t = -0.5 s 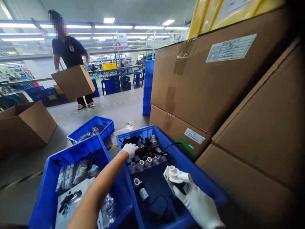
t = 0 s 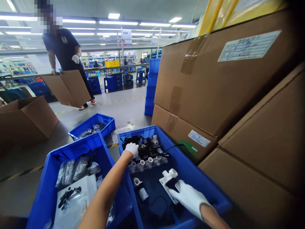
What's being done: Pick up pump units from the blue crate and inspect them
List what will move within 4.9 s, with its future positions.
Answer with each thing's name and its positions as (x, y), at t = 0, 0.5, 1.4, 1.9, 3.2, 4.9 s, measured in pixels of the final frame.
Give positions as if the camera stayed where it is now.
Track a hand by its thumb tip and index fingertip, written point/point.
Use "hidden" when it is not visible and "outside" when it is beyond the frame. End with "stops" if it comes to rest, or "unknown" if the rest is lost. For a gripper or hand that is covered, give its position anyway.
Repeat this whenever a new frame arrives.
dark blue pump with white fittings: (171, 184) (148, 179) (148, 179) hidden (148, 179) (150, 182)
left hand: (139, 152)/(137, 148) (137, 150)/(135, 148) (138, 151)/(137, 147) (138, 151)/(136, 148) (138, 151)/(137, 148) (162, 173)/(159, 168)
right hand: (167, 185)/(174, 187) (147, 187)/(149, 184) (148, 186)/(152, 185) unknown

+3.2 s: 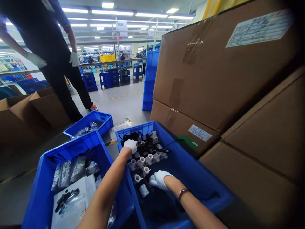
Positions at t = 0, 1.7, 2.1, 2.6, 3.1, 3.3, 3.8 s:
left hand: (138, 148)/(136, 145) (163, 170)/(160, 165) (150, 160)/(149, 155) (142, 168)/(138, 164) (142, 168)/(139, 164) (143, 167)/(139, 164) (145, 158)/(144, 157)
right hand: (153, 183)/(152, 184) outside (161, 161)/(162, 163) (175, 184)/(178, 186) (169, 159)/(167, 154) (162, 154)/(164, 150) (163, 152)/(167, 153)

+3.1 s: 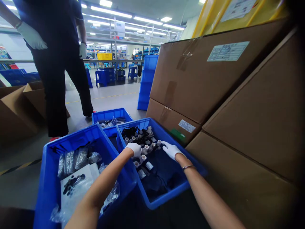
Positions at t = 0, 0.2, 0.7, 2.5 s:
dark blue pump with white fittings: (159, 144) (159, 144) (161, 147) (194, 152)
left hand: (142, 155)/(138, 152) (143, 154)/(139, 152) (145, 146)/(143, 145) (180, 130)/(192, 129)
right hand: (164, 147)/(162, 144) (158, 143)/(159, 141) (159, 141)/(162, 142) (188, 171)/(195, 129)

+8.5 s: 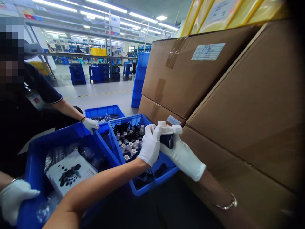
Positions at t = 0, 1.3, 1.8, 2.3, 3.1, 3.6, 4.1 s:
dark blue pump with white fittings: (167, 135) hidden (143, 153) (143, 151) stops
dark blue pump with white fittings: (142, 130) (142, 130) (148, 126) (153, 122) (219, 101) (229, 141) (216, 148)
left hand: (158, 126)/(157, 127) (160, 135)/(155, 132) (147, 127)/(145, 125) (153, 120)/(150, 120) (179, 83)/(183, 92) (176, 110)/(190, 116) unknown

